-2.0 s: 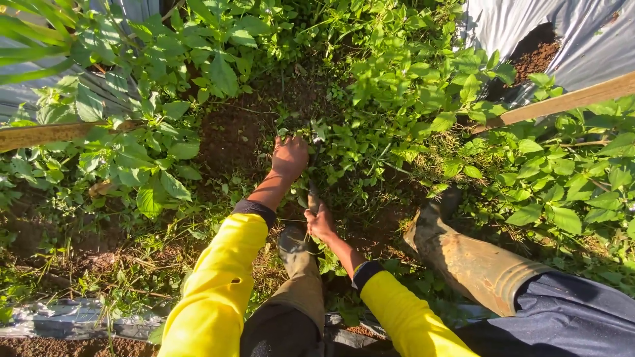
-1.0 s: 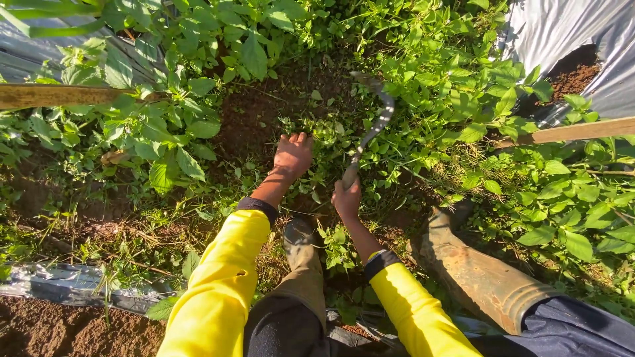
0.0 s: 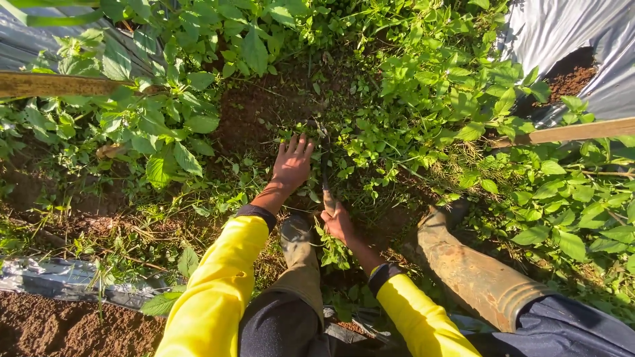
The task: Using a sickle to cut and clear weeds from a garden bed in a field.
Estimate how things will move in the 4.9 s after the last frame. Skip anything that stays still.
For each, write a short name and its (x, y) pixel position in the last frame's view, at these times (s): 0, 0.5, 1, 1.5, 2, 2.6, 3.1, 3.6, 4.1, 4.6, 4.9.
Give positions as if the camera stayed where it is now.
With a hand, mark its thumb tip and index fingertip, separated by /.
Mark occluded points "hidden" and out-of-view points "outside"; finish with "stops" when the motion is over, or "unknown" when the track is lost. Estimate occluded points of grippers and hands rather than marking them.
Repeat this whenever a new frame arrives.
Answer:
curved sickle with wooden handle: (325, 162) (332, 164) (364, 153) (328, 173) (335, 171) (362, 157) (357, 165) (391, 165) (364, 158) (348, 169) (392, 163)
left hand: (305, 161)/(312, 141) (307, 161)/(316, 139) (311, 163)/(321, 140) (314, 155)/(321, 134) (313, 156)/(318, 134) (323, 164)/(331, 143) (313, 158)/(316, 142) (308, 158)/(310, 144) (313, 160)/(320, 139) (320, 159)/(337, 141) (321, 162)/(330, 143)
right hand: (323, 208)/(325, 204) (320, 203)/(324, 203) (331, 200)/(341, 190) (320, 216)/(323, 216) (326, 218)/(332, 216) (339, 200)/(343, 198) (334, 195)/(337, 195) (341, 197)/(346, 194) (338, 200)/(343, 196) (333, 209)/(337, 207) (345, 200)/(355, 193)

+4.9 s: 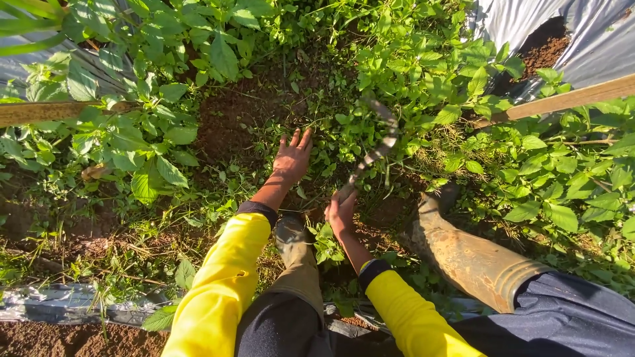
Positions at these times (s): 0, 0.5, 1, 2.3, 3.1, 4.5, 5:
curved sickle with wooden handle: (375, 155) (380, 154) (366, 146) (317, 149) (326, 143) (314, 150) (315, 159)
left hand: (304, 162)/(311, 142) (304, 162)/(306, 140) (296, 166)/(299, 149) (290, 168)/(282, 143) (288, 172)/(279, 150) (286, 170)/(278, 159) (286, 170)/(282, 155)
right hand: (333, 197)/(343, 188) (333, 193)/(339, 191) (334, 189)/(341, 184) (319, 198)/(322, 197) (322, 192)/(324, 190) (317, 201)/(322, 195) (315, 208)/(320, 201)

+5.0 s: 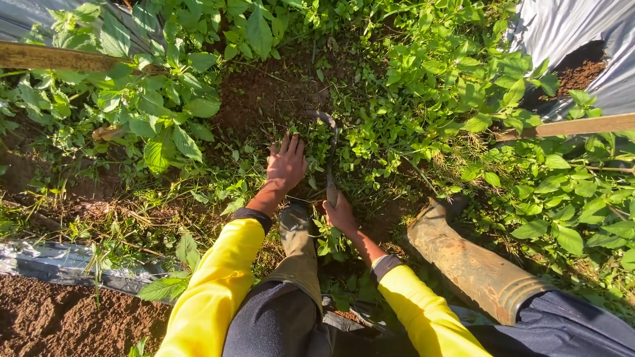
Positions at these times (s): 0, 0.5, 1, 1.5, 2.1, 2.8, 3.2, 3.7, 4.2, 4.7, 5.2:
curved sickle with wooden handle: (331, 152) (344, 146) (367, 135) (321, 166) (323, 164) (335, 165) (386, 142) (345, 156) (338, 172) (354, 153) (389, 139)
left hand: (304, 159)/(301, 144) (306, 160)/(303, 142) (306, 164)/(302, 145) (305, 159)/(301, 136) (304, 158)/(304, 132) (312, 157)/(308, 133) (317, 162)/(313, 145) (315, 160)/(311, 142) (311, 163)/(311, 144) (311, 169)/(314, 144) (313, 173)/(313, 149)
right hand: (325, 201)/(330, 195) (329, 192)/(336, 180) (340, 181)/(344, 178) (322, 215)/(326, 206) (325, 215)/(333, 208) (337, 202)/(343, 191) (350, 188)/(356, 180) (339, 206)/(343, 201) (337, 221)/(342, 207) (335, 199)/(342, 195) (350, 188)/(355, 189)

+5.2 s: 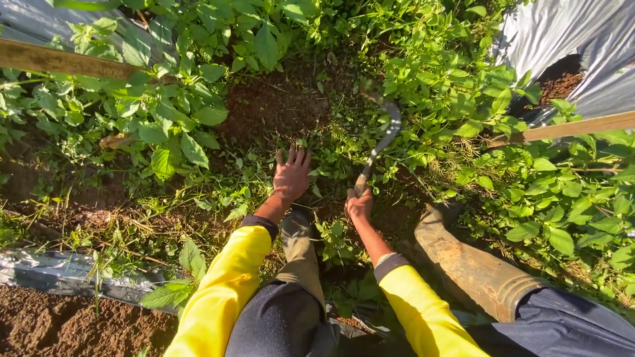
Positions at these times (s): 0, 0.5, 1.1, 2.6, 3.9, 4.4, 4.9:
curved sickle with wooden handle: (383, 144) (344, 155) (332, 148) (324, 135) (309, 176) (301, 181) (321, 115)
left hand: (311, 175)/(311, 152) (304, 175)/(305, 153) (288, 182)/(284, 159) (277, 186)/(275, 165) (271, 182)/(268, 164) (271, 185)/(268, 165) (270, 191)/(267, 169)
right hand: (346, 191)/(352, 192) (342, 207)/(344, 203) (331, 197)/(338, 192) (323, 188)/(333, 180) (322, 212)/(329, 191) (316, 204)/(322, 182) (318, 174)/(322, 171)

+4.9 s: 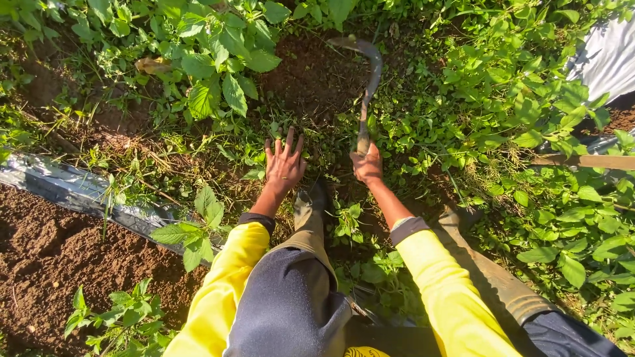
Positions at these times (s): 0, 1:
curved sickle with wooden handle: (369, 93) (365, 129)
left hand: (302, 159)/(303, 136) (288, 113)/(274, 119)
right hand: (350, 154)/(355, 152) (358, 190)/(362, 184)

